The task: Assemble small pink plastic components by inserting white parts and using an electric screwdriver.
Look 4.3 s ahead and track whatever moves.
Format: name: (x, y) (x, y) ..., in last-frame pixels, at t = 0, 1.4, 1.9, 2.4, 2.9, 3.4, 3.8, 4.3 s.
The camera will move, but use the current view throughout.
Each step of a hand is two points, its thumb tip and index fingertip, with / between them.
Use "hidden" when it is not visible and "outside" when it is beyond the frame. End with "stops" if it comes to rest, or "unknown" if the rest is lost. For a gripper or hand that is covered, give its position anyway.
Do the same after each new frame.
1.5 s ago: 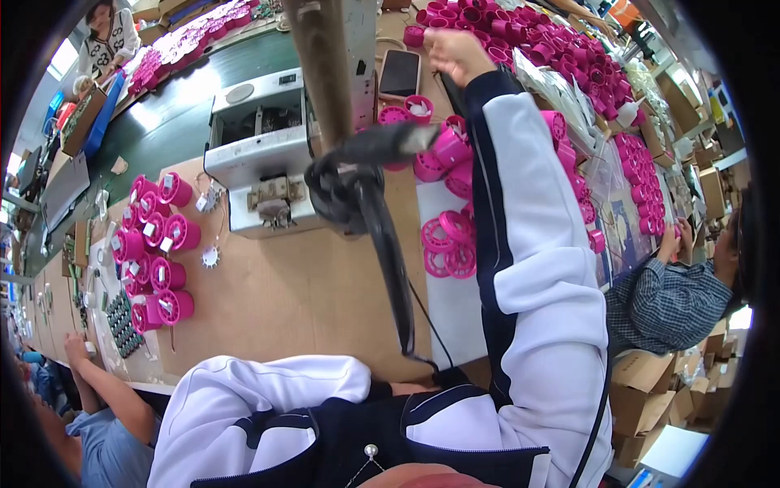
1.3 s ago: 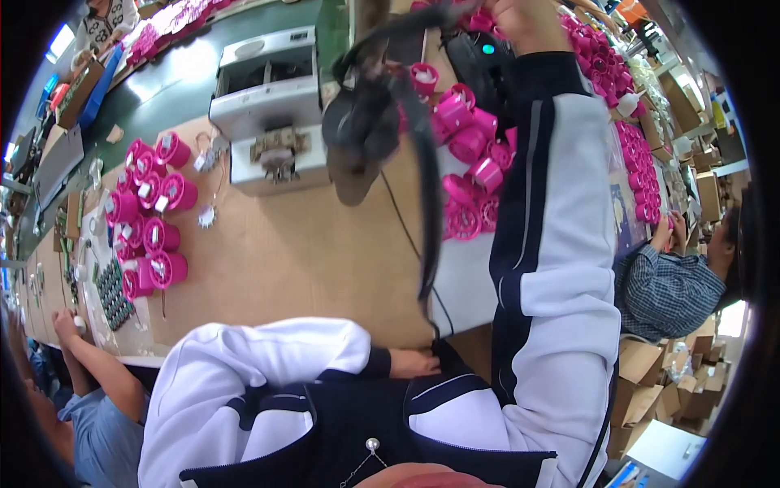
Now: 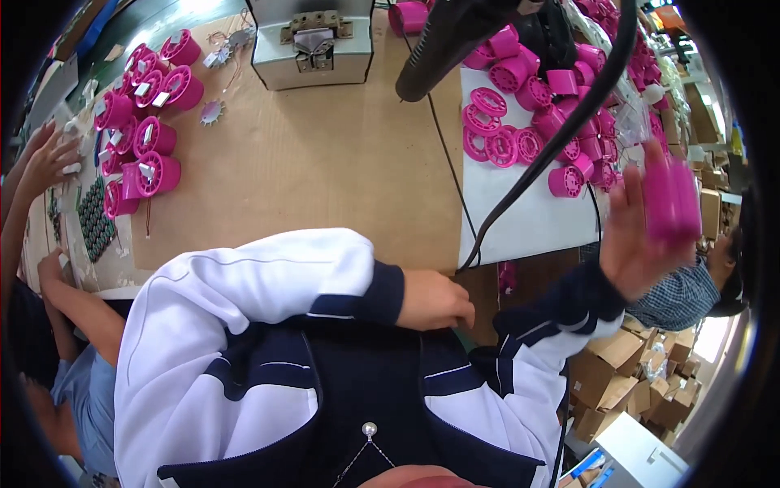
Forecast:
pink slotted cylindrical housing with wire: (672, 201) (356, 194) (359, 202) stops
left hand: (447, 320)/(463, 317) (324, 209)/(330, 190) (325, 206)/(332, 194) (330, 207)/(331, 196) (328, 206)/(330, 195) stops
right hand: (674, 238)/(667, 156) (346, 217)/(357, 154) (341, 221)/(345, 170) (349, 220)/(350, 184) (367, 199)/(360, 192) (362, 198)/(357, 190) (360, 198)/(354, 190) (365, 197)/(361, 191)

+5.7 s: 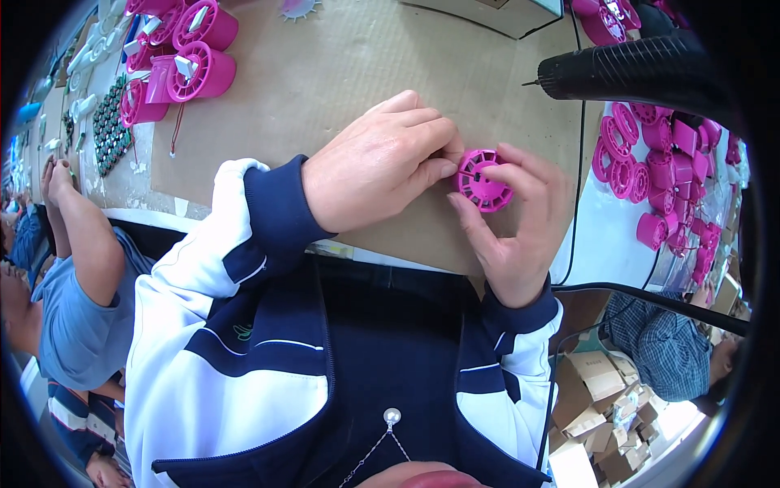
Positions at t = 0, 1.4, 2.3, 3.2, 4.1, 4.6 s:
pink slotted cylindrical housing with wire: (485, 181) (478, 180) (495, 151) (469, 159) (476, 170) (484, 180)
left hand: (440, 163)/(447, 158) (357, 151)/(358, 147) (323, 83)/(300, 12) unknown
right hand: (458, 197)/(483, 163) (447, 198)/(486, 140) (461, 186)/(512, 120) (441, 190)/(484, 127) (439, 233)/(508, 169) unknown

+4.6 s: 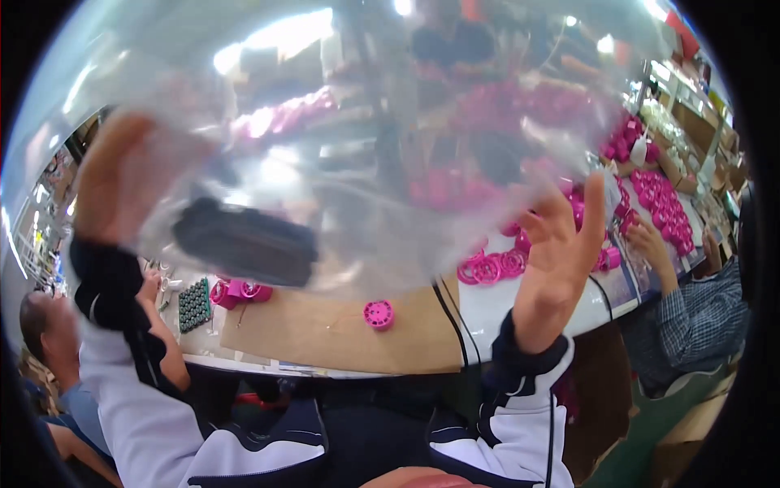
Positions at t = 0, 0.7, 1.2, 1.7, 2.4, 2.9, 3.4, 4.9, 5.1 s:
clear plastic bag with a black item inside: (353, 165) (552, 199) (613, 209) (602, 199) (557, 191) (630, 179) (632, 154) outside hidden
left hand: (132, 126)/(156, 117) (451, 78)/(465, 66) (278, 174)/(295, 126) (494, 123)/(501, 91) (465, 87)/(465, 47) (269, 321)/(265, 301) (312, 354)/(309, 357) (324, 356)/(320, 359) (316, 347)/(312, 349)
right hand: (551, 289)/(583, 167) (682, 240)/(709, 207) (726, 322)/(732, 301) (704, 281)/(702, 258) (613, 271)/(620, 232) (618, 203)/(614, 206) (597, 181)/(587, 179) outside outside

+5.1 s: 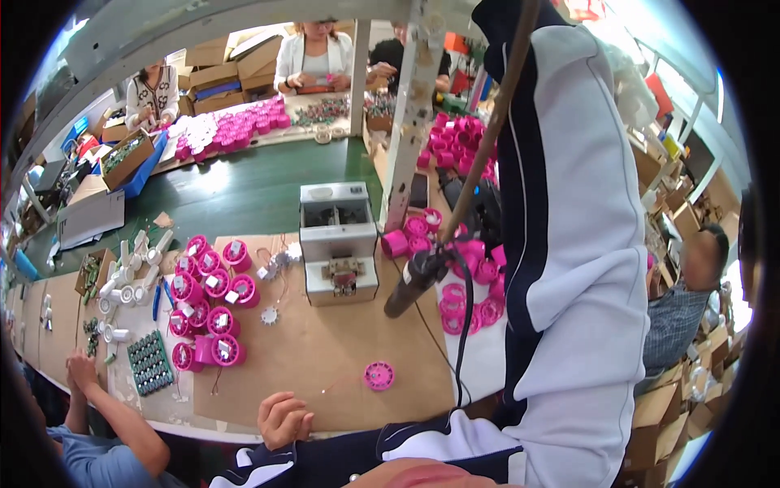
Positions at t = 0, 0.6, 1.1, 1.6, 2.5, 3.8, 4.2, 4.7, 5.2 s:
left hand: (312, 413)/(308, 415) (310, 400)/(307, 402) (312, 408)/(309, 407) (308, 396)/(296, 374) (368, 385)/(370, 370) (302, 363)/(303, 333) (285, 326)/(275, 299) (269, 269)/(277, 252) (253, 250)/(259, 247)

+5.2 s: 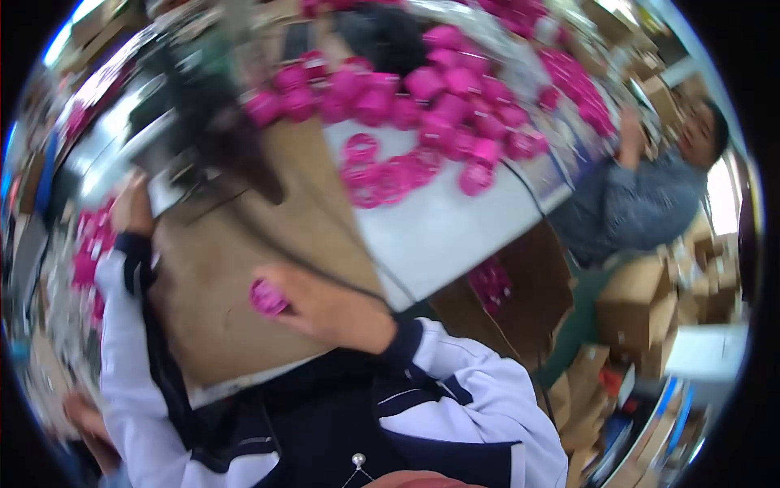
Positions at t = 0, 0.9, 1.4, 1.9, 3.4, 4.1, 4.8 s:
white star-shaped board with wired battery: hidden (253, 234) (277, 228) (279, 244) (279, 286) stops
left hand: (138, 187)/(145, 181) (226, 232)/(255, 237) (264, 239)/(273, 244) (262, 239)/(271, 245) (282, 306)/(256, 265) (281, 307)/(262, 273) (278, 306)/(271, 290)
right hand: (276, 317)/(260, 274) (270, 280)/(264, 213) (285, 256)/(265, 208) (279, 261)/(250, 218) (292, 306)/(264, 255) (286, 307)/(253, 260) (291, 303)/(258, 263)

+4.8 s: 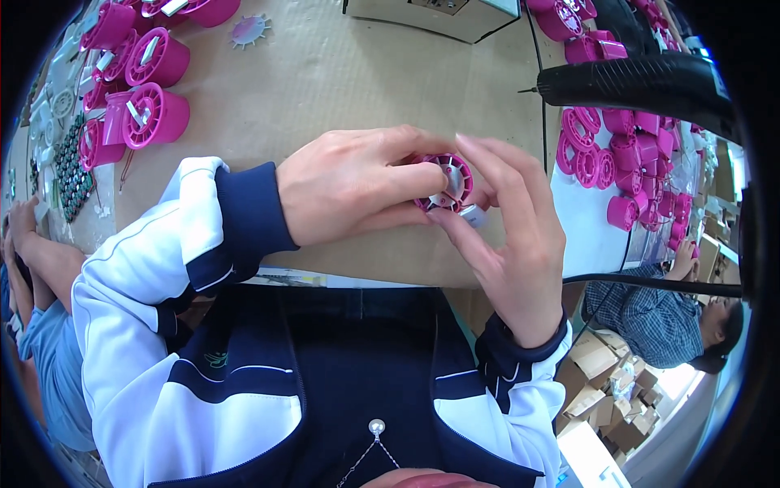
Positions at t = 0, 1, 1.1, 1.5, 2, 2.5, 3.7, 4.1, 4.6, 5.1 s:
pink slotted cylindrical housing with wire: (444, 183) (439, 185) (439, 186) (437, 184) (442, 183) (442, 184) (437, 182) (438, 184) (420, 180) (420, 176)
white star-shaped board with wired battery: (447, 184) (442, 187) (442, 188) (443, 186) (447, 185) (448, 186) (441, 183) (440, 185) (420, 180) (423, 176)
left hand: (422, 207)/(436, 184) (392, 179)/(399, 165) (391, 182)/(400, 166) (411, 194)/(428, 163) (394, 181)/(404, 165) (390, 175)/(400, 169) (373, 170)/(390, 160) (387, 174)/(399, 170) (368, 186)/(388, 161) (390, 211)/(431, 182)
right hand: (443, 214)/(456, 145) (423, 211)/(441, 161) (425, 211)/(443, 160) (426, 210)/(442, 156) (430, 209)/(445, 153) (433, 208)/(443, 158) (426, 210)/(437, 165) (421, 213)/(434, 165) (409, 204)/(426, 162) (414, 210)/(451, 152)

